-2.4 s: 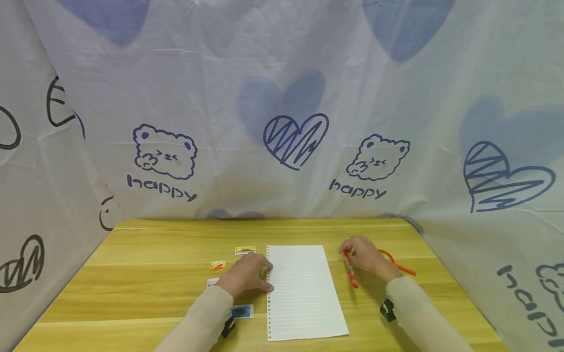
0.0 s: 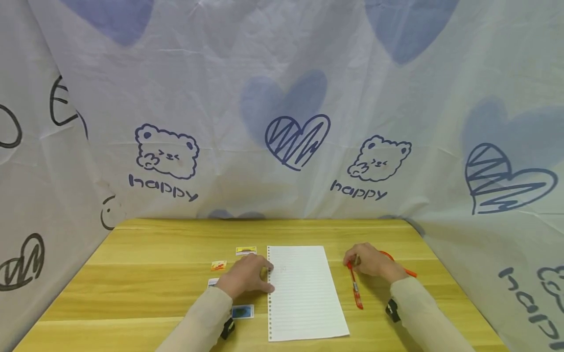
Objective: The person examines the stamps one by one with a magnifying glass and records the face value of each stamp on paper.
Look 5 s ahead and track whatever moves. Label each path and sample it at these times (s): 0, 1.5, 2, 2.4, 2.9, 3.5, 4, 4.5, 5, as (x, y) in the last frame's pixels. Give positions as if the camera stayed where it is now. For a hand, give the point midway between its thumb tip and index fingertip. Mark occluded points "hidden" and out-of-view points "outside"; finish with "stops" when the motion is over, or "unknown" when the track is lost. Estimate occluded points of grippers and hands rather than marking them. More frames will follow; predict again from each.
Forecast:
left hand: (273, 275) (248, 272) (241, 275) stops
right hand: (344, 262) (369, 255) (383, 256) (386, 260) (386, 259) (391, 263) (392, 266) (394, 268) (389, 262)

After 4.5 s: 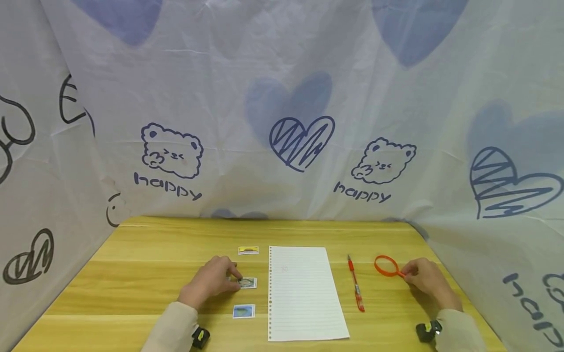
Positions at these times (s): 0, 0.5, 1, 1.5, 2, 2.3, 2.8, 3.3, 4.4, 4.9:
orange magnifying glass: (397, 272) (393, 265) (373, 261) (347, 260) (335, 260) (329, 260) (320, 262) (310, 264) (294, 267) (286, 269)
right hand: (396, 271) (391, 265) (371, 261) (348, 258) (336, 257) (330, 258) (323, 259) (314, 260) (300, 263) (291, 265)

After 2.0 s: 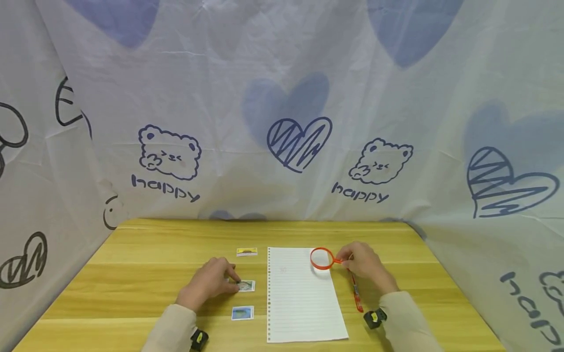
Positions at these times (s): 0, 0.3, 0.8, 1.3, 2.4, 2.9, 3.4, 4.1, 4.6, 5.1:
orange magnifying glass: (333, 260) (328, 261) (319, 263) (309, 265) (293, 268) (285, 270) (278, 272) (270, 276) (268, 279) (266, 280)
right hand: (335, 258) (329, 258) (322, 259) (313, 260) (298, 264) (289, 266) (283, 268) (276, 271) (274, 273) (273, 275)

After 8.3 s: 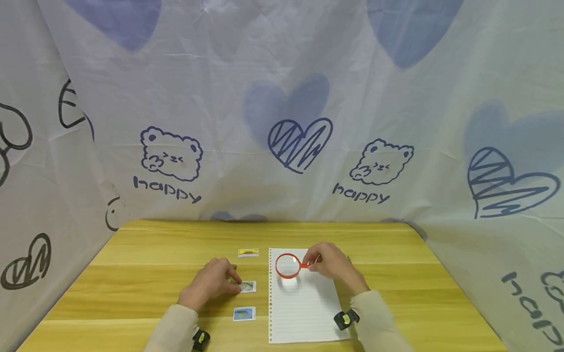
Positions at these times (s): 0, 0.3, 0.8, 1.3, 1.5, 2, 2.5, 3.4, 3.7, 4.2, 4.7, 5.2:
orange magnifying glass: (300, 266) (311, 264) (332, 264) (346, 263) (352, 263) (361, 261) (369, 262) (379, 262) (382, 262) (389, 263) (392, 264) (394, 267)
right hand: (305, 262) (314, 260) (333, 261) (347, 261) (352, 261) (360, 260) (368, 261) (379, 261) (381, 261) (388, 262) (391, 264) (394, 266)

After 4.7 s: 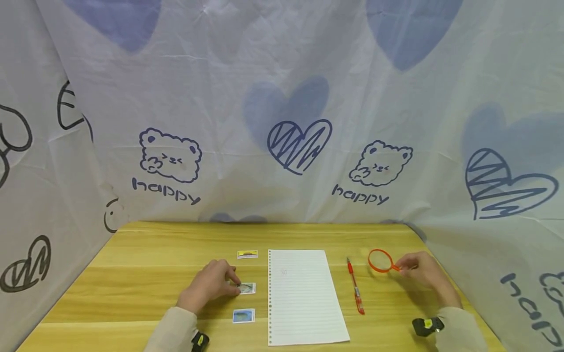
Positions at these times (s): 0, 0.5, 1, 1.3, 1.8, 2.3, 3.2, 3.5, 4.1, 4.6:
orange magnifying glass: (391, 265) (394, 268) (396, 272) (396, 273) (397, 276) stops

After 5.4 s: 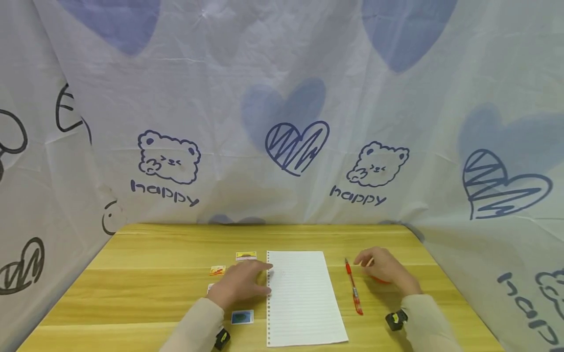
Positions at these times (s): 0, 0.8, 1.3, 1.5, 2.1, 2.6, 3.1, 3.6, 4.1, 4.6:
red pen: (353, 286) (354, 286) (348, 285) (348, 283) (348, 266) (340, 249) (332, 239) (327, 244) (318, 244) (316, 247)
right hand: (354, 263) (344, 267) (345, 269) (344, 268) (346, 259) (335, 252) (323, 251) (313, 253) (305, 254) (299, 255)

